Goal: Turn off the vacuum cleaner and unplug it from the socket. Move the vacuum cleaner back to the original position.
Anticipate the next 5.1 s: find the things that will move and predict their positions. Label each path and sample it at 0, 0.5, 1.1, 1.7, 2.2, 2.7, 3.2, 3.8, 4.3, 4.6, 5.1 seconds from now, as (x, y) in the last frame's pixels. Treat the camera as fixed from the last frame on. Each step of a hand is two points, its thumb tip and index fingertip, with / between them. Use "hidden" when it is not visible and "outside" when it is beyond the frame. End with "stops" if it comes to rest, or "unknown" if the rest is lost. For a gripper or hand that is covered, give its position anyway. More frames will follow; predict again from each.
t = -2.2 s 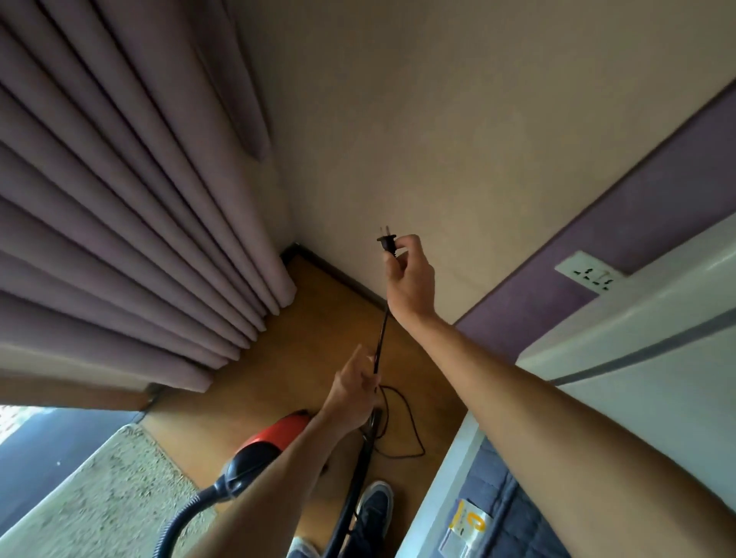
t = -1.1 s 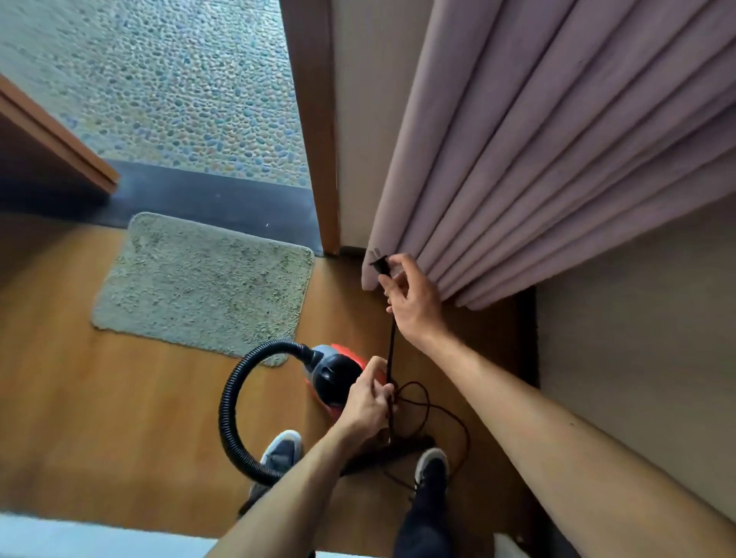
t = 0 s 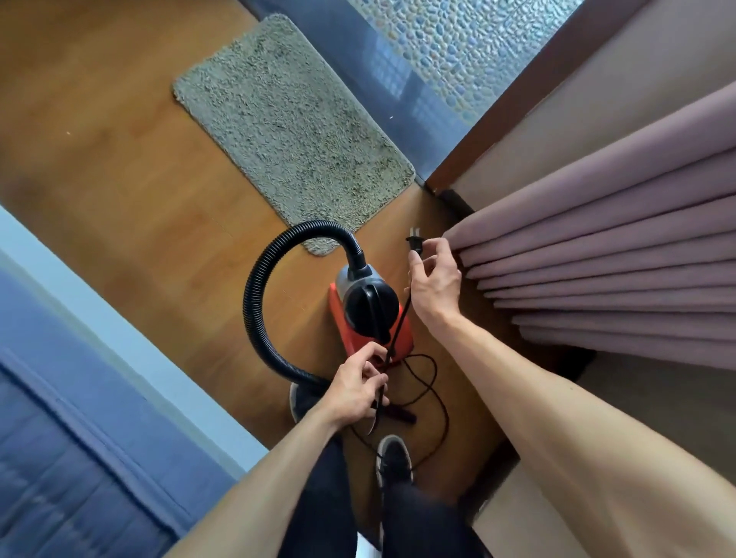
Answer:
red and black vacuum cleaner with hose: (370, 314) (370, 314) (370, 314) (370, 314) (370, 314) (367, 319) (358, 315) (254, 186) hidden hidden hidden
black power plug with cord: (415, 244) (371, 235) (374, 268) (363, 276) (364, 279) (363, 280) (351, 277) (164, 1) hidden hidden hidden
left hand: (384, 372)/(393, 359) (363, 363)/(369, 349) (410, 360)/(407, 346) (397, 355)/(395, 353) (309, 368)/(292, 377) (284, 355)/(268, 352) (263, 349)/(252, 349) outside unknown
right hand: (412, 250)/(416, 248) (370, 243)/(373, 240) (373, 273)/(375, 272) (365, 281)/(367, 277) (365, 283)/(370, 280) (362, 284)/(376, 284) (352, 282)/(365, 280) (163, 20)/(186, 29) unknown

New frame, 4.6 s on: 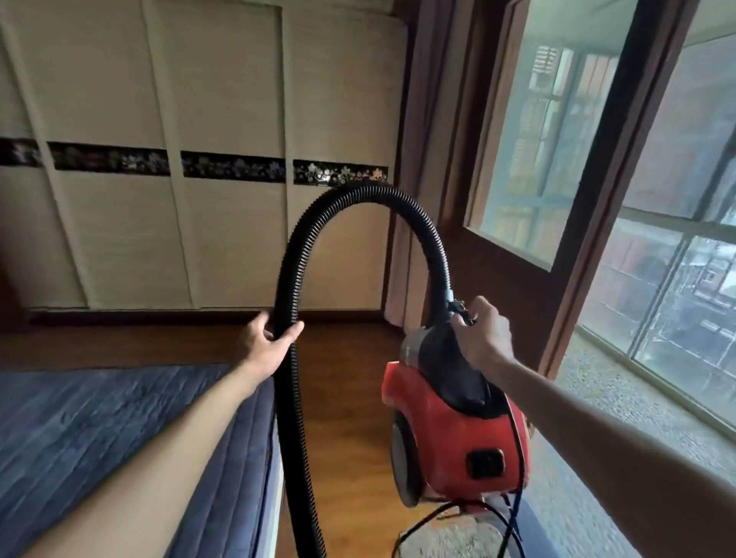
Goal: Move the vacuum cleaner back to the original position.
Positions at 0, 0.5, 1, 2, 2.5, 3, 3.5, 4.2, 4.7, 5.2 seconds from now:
red and black vacuum cleaner with hose: (455, 420) (440, 342) (405, 299) (380, 245) (358, 235) (332, 224) (304, 213) (242, 208) (202, 203) (154, 198)
black power plug with cord: (460, 311) (434, 257) (402, 235) (374, 205) (354, 205) (327, 197) (294, 191) (229, 187) (186, 183) (136, 177)
left hand: (302, 321)/(272, 314) (329, 263)/(308, 265) (320, 236)/(311, 237) (321, 208)/(316, 210) (309, 207)/(304, 209) (287, 202)/(276, 203) (259, 196)/(249, 197) (198, 190)/(193, 190) (155, 189)/(149, 189) (110, 188)/(101, 189)
right hand: (455, 315)/(467, 322) (431, 259)/(440, 261) (400, 236)/(407, 239) (373, 207)/(378, 209) (354, 206)/(358, 208) (327, 198)/(330, 199) (293, 191)/(296, 192) (228, 188)/(232, 189) (184, 183)/(189, 185) (135, 177)/(139, 178)

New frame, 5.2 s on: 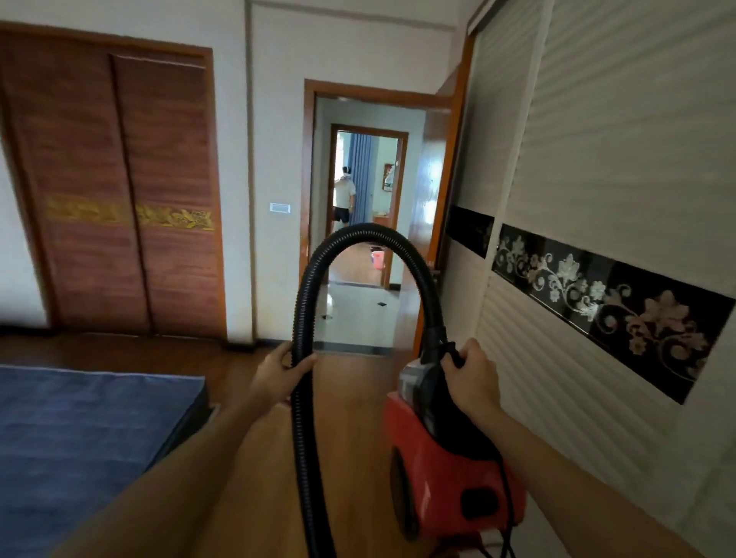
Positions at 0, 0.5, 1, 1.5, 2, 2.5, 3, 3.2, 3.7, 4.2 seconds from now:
red and black vacuum cleaner with hose: (452, 454) (396, 359) (369, 306) (338, 278) (298, 269) (268, 253) (243, 245) (232, 241) (198, 239) (170, 233)
black power plug with cord: (453, 353) (399, 299) (370, 261) (334, 247) (292, 240) (263, 228) (232, 224) (222, 221) (186, 219) (157, 215)
left hand: (316, 357)/(307, 349) (301, 318)/(295, 315) (296, 278)/(287, 274) (277, 260)/(269, 260) (243, 250)/(231, 250) (217, 237)/(208, 237) (194, 232)/(189, 233) (185, 229)/(178, 231) (152, 227)/(144, 229) (123, 221)/(114, 220)
right hand: (449, 354)/(458, 364) (397, 300)/(400, 304) (369, 262)/(372, 265) (333, 248)/(337, 250) (291, 241)/(295, 243) (261, 229)/(265, 230) (231, 224)/(234, 226) (221, 222)/(225, 223) (184, 220)/(189, 221) (155, 216)/(159, 216)

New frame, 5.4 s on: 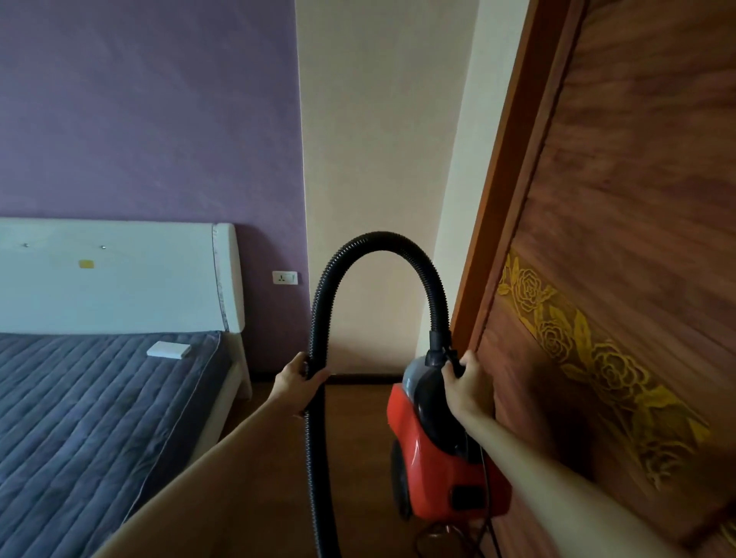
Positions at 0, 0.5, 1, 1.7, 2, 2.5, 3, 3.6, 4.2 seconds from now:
red and black vacuum cleaner with hose: (444, 446) (413, 369) (400, 342) (397, 349) (396, 372) (394, 391) (392, 398) (391, 404) (390, 406)
black power plug with cord: (455, 361) (421, 313) (411, 305) (408, 331) (407, 359) (404, 377) (401, 382) stops
left hand: (329, 368)/(317, 367) (328, 319)/(320, 318) (337, 305)/(330, 304) (348, 327)/(343, 325) (351, 349)/(346, 349) (356, 377)/(350, 378) (357, 382)/(352, 382) (352, 382)/(348, 381) (347, 381)/(340, 381)
right hand: (448, 363)/(455, 368) (417, 315)/(422, 318) (408, 306)/(412, 310) (406, 333)/(409, 333) (405, 361)/(407, 360) (402, 377)/(405, 379) (400, 382)/(402, 385) stops

